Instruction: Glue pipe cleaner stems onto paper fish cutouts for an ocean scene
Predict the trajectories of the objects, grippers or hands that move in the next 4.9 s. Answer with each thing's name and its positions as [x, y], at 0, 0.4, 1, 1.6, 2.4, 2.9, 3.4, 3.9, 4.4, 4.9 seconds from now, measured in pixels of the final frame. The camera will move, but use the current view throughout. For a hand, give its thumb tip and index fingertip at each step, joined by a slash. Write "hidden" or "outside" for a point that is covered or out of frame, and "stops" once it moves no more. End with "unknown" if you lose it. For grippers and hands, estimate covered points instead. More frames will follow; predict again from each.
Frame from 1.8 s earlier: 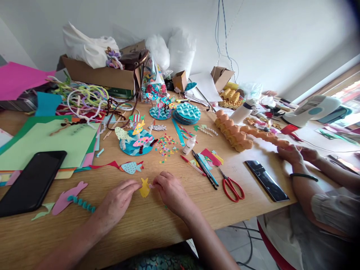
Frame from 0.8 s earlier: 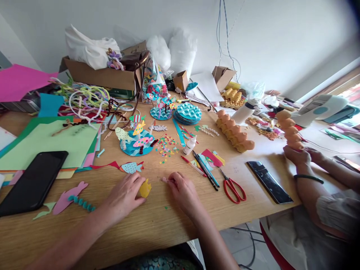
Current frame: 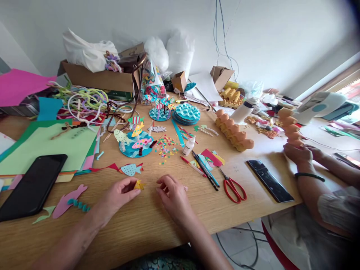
yellow paper fish: [139, 185] [136, 185] [143, 179] [143, 190] [145, 192] stops
pink coiled pipe cleaner: [184, 187] [184, 187] [184, 187] [184, 187] [168, 184] [151, 193] [147, 191] [144, 189] hidden hidden
left hand: [140, 190]/[141, 187] [137, 190]/[137, 184] [138, 182]/[136, 184] [136, 183]/[140, 186] [136, 212]/[149, 201] [137, 214]/[148, 201] [137, 213]/[148, 202] [136, 214]/[148, 203] [135, 212]/[147, 202] [137, 211]/[148, 202]
right hand: [158, 190]/[155, 187] [138, 187]/[143, 186] [150, 180]/[154, 182] [152, 194]/[148, 200] [173, 183]/[172, 186] [155, 189]/[157, 192] [149, 192]/[148, 192] [150, 188]/[147, 190] [143, 190]/[143, 193] [147, 193]/[147, 196]

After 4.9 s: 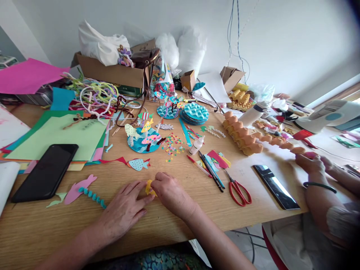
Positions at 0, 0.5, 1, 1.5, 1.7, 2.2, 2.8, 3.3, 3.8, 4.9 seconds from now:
yellow paper fish: [150, 188] [149, 189] [149, 190] [151, 187] [150, 188] [151, 187] [152, 187] [151, 187] [152, 187] [149, 180]
left hand: [143, 205]/[154, 197] [142, 205]/[152, 198] [142, 206]/[152, 198] [143, 206]/[154, 197] [142, 205]/[154, 197] [140, 191]/[155, 186] [146, 191]/[156, 187] [146, 193]/[155, 188] [145, 187]/[153, 177] [156, 183]/[155, 169]
right hand: [153, 188]/[154, 191] [151, 189]/[151, 190] [150, 188]/[151, 188] [157, 186]/[157, 188] [157, 186]/[157, 188] [157, 187]/[158, 189] [158, 186]/[158, 190] [160, 187]/[159, 190] [161, 185]/[158, 188] [158, 186]/[158, 186]

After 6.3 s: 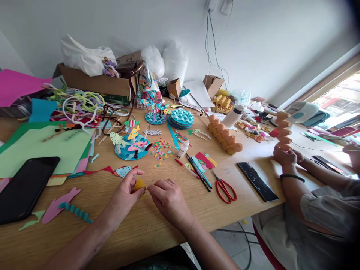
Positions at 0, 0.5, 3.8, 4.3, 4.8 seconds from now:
yellow paper fish: [139, 184] [140, 184] [194, 137] stops
pink coiled pipe cleaner: [150, 189] [151, 189] hidden [202, 141] [202, 141]
right hand: [152, 190]/[149, 193] [150, 191]/[148, 189] [194, 141]/[196, 141] [198, 139]/[199, 139] [203, 141]/[198, 140]

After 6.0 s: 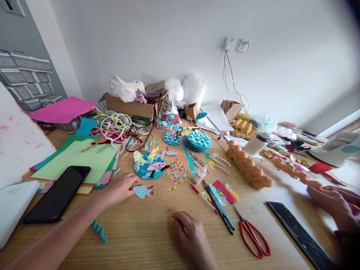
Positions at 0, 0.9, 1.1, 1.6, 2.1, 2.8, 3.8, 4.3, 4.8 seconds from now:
light blue dotted paper fish: [142, 191] [140, 186] [139, 183] [154, 204] [164, 211] [163, 203] [154, 228] stops
left hand: [135, 189]/[139, 187] [139, 186]/[139, 189] [136, 185]/[138, 184] [149, 194]/[153, 201] [154, 205]/[162, 193] [159, 202]/[157, 203] [113, 150]/[111, 149] [125, 152]/[124, 148] [112, 152]/[109, 154]
right hand: [177, 219]/[169, 220] [173, 223]/[165, 225] [173, 224]/[165, 226] [169, 213]/[164, 216] [168, 211]/[165, 214] [165, 209]/[169, 211] [162, 236]/[158, 233] [166, 232]/[161, 236] [173, 227]/[168, 230]

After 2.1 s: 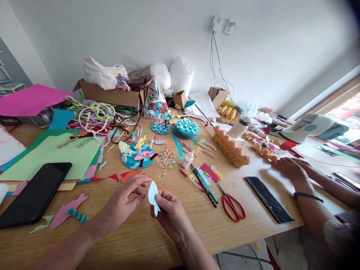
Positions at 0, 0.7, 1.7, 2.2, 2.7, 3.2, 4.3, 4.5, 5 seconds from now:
light blue dotted paper fish: [154, 196] [152, 189] [144, 213] stops
white coiled pipe cleaner: hidden hidden hidden hidden [91, 126] [158, 174] [150, 188] [152, 192] [150, 188]
left hand: [142, 192]/[150, 179] [147, 188]/[146, 189] [96, 143]/[94, 142] [110, 144]/[110, 141] [92, 144]/[88, 146] [154, 191]/[148, 195] [161, 195]/[156, 195] [159, 198]/[159, 199] [149, 190]/[157, 196]
right hand: [156, 195]/[154, 198] [154, 194]/[158, 196] [153, 218]/[149, 216] [156, 214]/[152, 218] [163, 209]/[158, 212] [157, 177]/[156, 179] [157, 188]/[155, 192] [158, 192]/[154, 196] [166, 183]/[160, 181]

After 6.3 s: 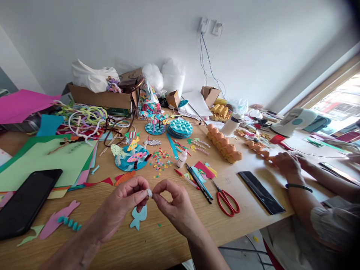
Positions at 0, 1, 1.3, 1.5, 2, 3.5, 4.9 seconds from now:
light blue dotted paper fish: [138, 215] [140, 212] [142, 210] [140, 210] [140, 210] [136, 197] [138, 209]
white coiled pipe cleaner: [149, 194] [167, 209] [165, 208] [162, 208] [178, 214] stops
left hand: [150, 190]/[148, 196] [135, 212]/[136, 208] [137, 213]/[139, 211] [138, 213]/[141, 204] [137, 212]/[144, 205] [132, 195]/[129, 203] [136, 201]/[138, 201]
right hand: [153, 196]/[153, 199] [168, 213]/[165, 210] [165, 213]/[161, 208] [159, 212]/[157, 208] [147, 221]/[150, 202] [143, 196]/[147, 199] [180, 166]/[184, 159]

